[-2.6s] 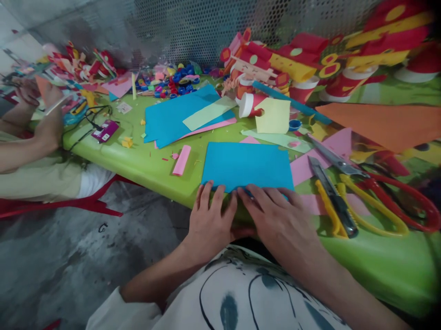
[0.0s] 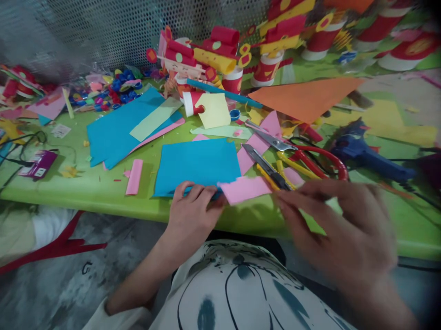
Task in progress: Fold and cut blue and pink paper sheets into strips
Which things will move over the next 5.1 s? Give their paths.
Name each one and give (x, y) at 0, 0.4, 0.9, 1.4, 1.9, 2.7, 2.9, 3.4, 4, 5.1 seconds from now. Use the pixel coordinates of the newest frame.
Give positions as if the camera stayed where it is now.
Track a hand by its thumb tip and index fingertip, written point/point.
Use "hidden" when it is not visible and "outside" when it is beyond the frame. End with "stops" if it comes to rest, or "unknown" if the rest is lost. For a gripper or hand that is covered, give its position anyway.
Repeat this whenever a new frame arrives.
blue rectangular paper sheet: (198, 167) (184, 165) (176, 154) (194, 164) (210, 171) (219, 172) stops
black and yellow utility knife: (267, 169) (267, 169) (266, 176) (245, 147) (249, 147) stops
short pink paper strip: (246, 190) (239, 192) (230, 199) (201, 137) (202, 141) stops
left hand: (216, 197)/(221, 199) (199, 189)/(205, 189) (177, 178)/(181, 172) (206, 185)/(212, 180) (235, 199)/(242, 198) (195, 202)/(196, 199) (175, 203)/(180, 204) (174, 201)/(173, 208) (175, 205)/(174, 212) (173, 209)/(205, 197)
right hand: (274, 198)/(275, 190) (254, 207)/(251, 205) (248, 216)/(244, 193) (218, 185)/(222, 167) (288, 210)/(281, 203) (263, 200)/(259, 200) (262, 200)/(259, 200) (260, 198)/(266, 199) (258, 197)/(265, 201) (268, 198)/(256, 201)

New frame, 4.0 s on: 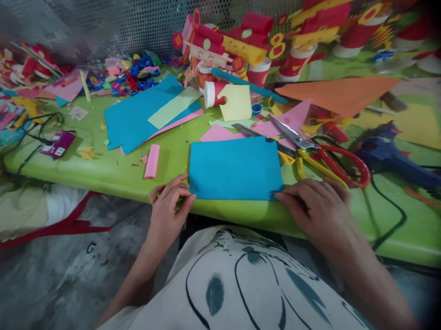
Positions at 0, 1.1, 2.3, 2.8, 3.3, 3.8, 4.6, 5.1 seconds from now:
left hand: (192, 193)/(190, 200) (188, 198)/(223, 188) (246, 221)/(255, 197) (224, 221)/(219, 196) (222, 220)/(214, 194) (221, 215)/(214, 190) (197, 191)/(201, 190) (198, 184)/(197, 189)
right hand: (277, 193)/(282, 198) (287, 194)/(271, 197) (266, 213)/(253, 194) (269, 212)/(257, 194) (273, 215)/(276, 192) (281, 213)/(298, 190) (283, 208)/(269, 201) (275, 205)/(266, 200)

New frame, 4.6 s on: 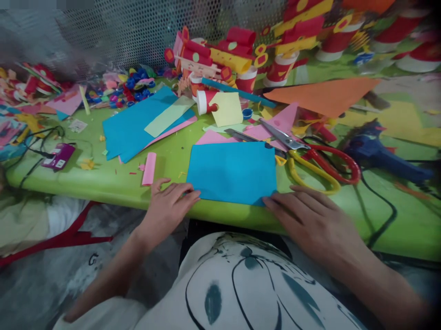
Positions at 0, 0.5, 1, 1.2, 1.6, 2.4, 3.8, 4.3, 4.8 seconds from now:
left hand: (194, 195)/(198, 195) (195, 188)/(195, 193) (201, 187)/(193, 191) (201, 187)/(189, 190) (199, 188)/(187, 190) (189, 191)/(204, 191) (237, 237)/(242, 188) (229, 233)/(249, 190) (230, 234)/(253, 186)
right hand: (278, 209)/(264, 202) (270, 206)/(262, 201) (264, 192)/(268, 196) (262, 191)/(268, 191) (264, 192)/(267, 193) (274, 192)/(275, 196) (275, 192)/(273, 197) (274, 190)/(274, 197) (267, 209)/(266, 193)

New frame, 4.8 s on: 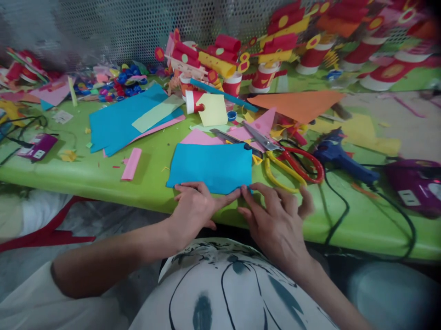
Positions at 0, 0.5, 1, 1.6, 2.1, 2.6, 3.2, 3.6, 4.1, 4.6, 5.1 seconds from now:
blue rectangular paper sheet: (211, 168) (214, 167) (214, 168) (212, 168) (215, 168) (222, 166) (227, 162) (228, 163) stops
left hand: (210, 229)/(233, 183) (200, 217)/(203, 179) (186, 215)/(175, 176) (236, 197)/(236, 183) (231, 185)/(230, 188) (227, 190)/(225, 190) (228, 195)/(227, 197) (228, 190)/(224, 192) (230, 188)/(236, 186) (232, 198)/(243, 192) (222, 192)/(228, 182)
right hand: (244, 204)/(243, 189) (247, 207)/(244, 190) (246, 208)/(244, 190) (245, 204)/(245, 185) (253, 187)/(248, 176) (259, 183)/(249, 181) (260, 185)/(251, 179) (259, 185)/(252, 179) (260, 186)/(249, 179) (261, 183)/(249, 178) (256, 184)/(249, 179)

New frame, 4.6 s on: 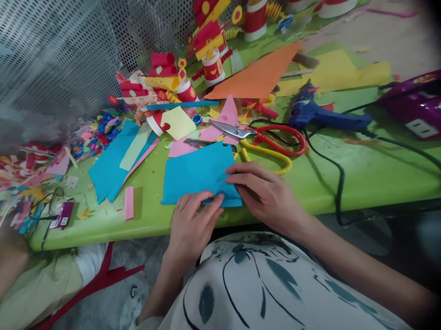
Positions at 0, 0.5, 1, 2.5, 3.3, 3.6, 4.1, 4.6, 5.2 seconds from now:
blue rectangular paper sheet: (201, 177) (198, 178) (197, 177) (201, 171) (202, 170) (196, 170) (192, 180) (193, 182) (179, 185)
left hand: (217, 206)/(225, 196) (208, 203)/(206, 194) (215, 206)/(212, 198) (209, 202)/(205, 206) (207, 204)/(210, 203) (217, 198)/(218, 197) (221, 198)/(222, 197) (164, 216)/(168, 207) (214, 221)/(206, 199)
right hand: (237, 183)/(223, 183) (232, 185)/(223, 184) (233, 186)/(223, 184) (233, 186)/(224, 185) (236, 185)/(226, 184) (248, 183)/(230, 177) (234, 192)/(228, 185) (236, 189)/(229, 180) (259, 148)/(260, 142)

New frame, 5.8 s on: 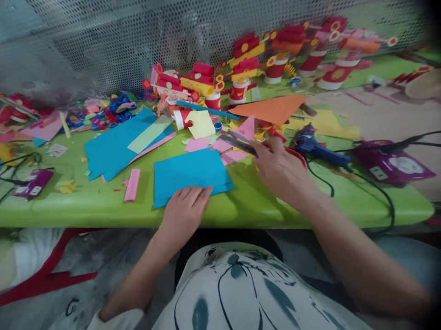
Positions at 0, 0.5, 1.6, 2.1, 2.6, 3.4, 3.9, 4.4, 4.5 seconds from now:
blue rectangular paper sheet: (192, 176) (198, 176) (200, 175) (204, 176) (207, 169) stops
black and yellow utility knife: (247, 147) (286, 207) (274, 209) (283, 214) (276, 213) (272, 219) (271, 221) (268, 224) (268, 225)
left hand: (206, 199)/(212, 188) (201, 200)/(220, 197) (209, 214)/(218, 199) (217, 219)/(223, 198) (216, 193)/(234, 195) (217, 195)/(238, 197) (219, 194)/(240, 195) (215, 192)/(237, 196) (215, 192)/(238, 195)
right hand: (255, 157)/(250, 142) (294, 221)/(288, 202) (285, 221)/(275, 201) (293, 227)/(280, 206) (290, 227)/(278, 205) (283, 234)/(273, 212) (278, 236)/(270, 215) (273, 239)/(268, 217) (272, 239)/(268, 217)

